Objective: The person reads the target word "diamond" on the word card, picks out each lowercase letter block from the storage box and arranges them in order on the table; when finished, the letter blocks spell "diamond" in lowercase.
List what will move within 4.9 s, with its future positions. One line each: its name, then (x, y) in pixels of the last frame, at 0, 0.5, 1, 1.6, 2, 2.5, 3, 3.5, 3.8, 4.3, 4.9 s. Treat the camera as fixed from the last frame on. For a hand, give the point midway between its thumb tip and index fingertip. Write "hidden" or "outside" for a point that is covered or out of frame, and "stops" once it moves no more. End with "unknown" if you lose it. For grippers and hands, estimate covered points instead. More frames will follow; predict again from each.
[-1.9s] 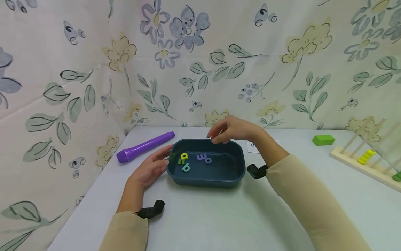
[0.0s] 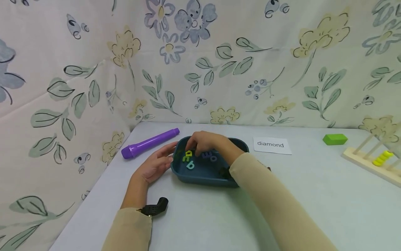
yellow letter a block: (189, 153) (189, 156) (194, 159) (195, 156) (196, 152) (202, 147) (205, 143) (210, 143) (213, 141) (220, 136) (233, 135)
right hand: (190, 154) (190, 158) (194, 160) (195, 157) (194, 154) (200, 149) (204, 146) (208, 145) (212, 142) (218, 137) (233, 137)

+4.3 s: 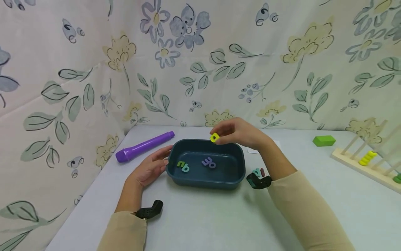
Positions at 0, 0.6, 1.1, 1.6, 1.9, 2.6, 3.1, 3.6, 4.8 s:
yellow letter a block: (214, 138) (227, 137) (241, 140) (254, 147) (261, 153) (272, 164) (275, 166) (272, 170) (270, 173)
right hand: (213, 139) (227, 138) (241, 142) (254, 149) (261, 156) (272, 166) (276, 169) (273, 173) (271, 175)

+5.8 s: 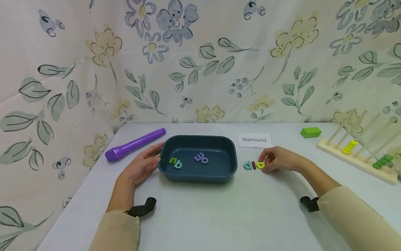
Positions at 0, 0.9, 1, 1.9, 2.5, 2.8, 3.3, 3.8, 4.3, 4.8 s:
right hand: (262, 168) (261, 168) (261, 168) (258, 156) (244, 135) (231, 131) (216, 130) (206, 135) (199, 143) (197, 150)

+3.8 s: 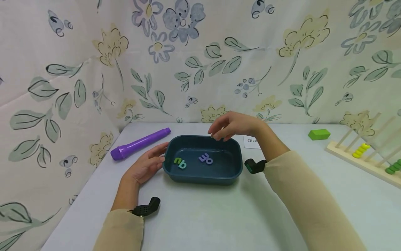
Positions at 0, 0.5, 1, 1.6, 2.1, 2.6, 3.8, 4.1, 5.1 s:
purple letter m block: (204, 158) (204, 158) (204, 158) (203, 158) (205, 159) (207, 160) (203, 158) (200, 148) (200, 144)
right hand: (211, 136) (204, 144) (202, 151) (200, 155) (205, 157) (209, 161) (204, 158) (201, 150) (200, 143)

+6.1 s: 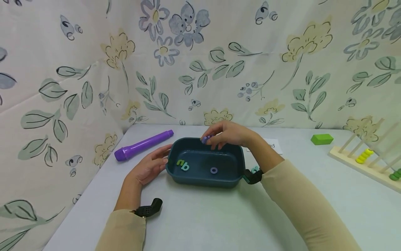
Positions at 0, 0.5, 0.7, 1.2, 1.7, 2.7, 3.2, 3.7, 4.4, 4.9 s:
purple letter m block: (207, 139) (207, 141) (211, 137) (209, 136) (212, 140) (221, 138) (235, 140) (246, 141) (262, 144) (273, 147)
right hand: (204, 142) (204, 143) (205, 142) (207, 138) (209, 141) (219, 140) (233, 143) (244, 143) (259, 147) (272, 150)

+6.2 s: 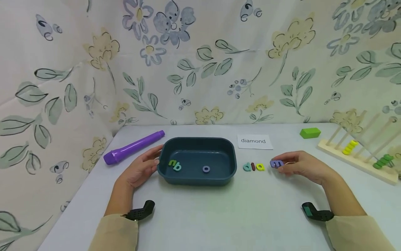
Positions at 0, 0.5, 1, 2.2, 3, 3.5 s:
right hand: (277, 166) (275, 168) (271, 168) (272, 168) (273, 162) (267, 145)

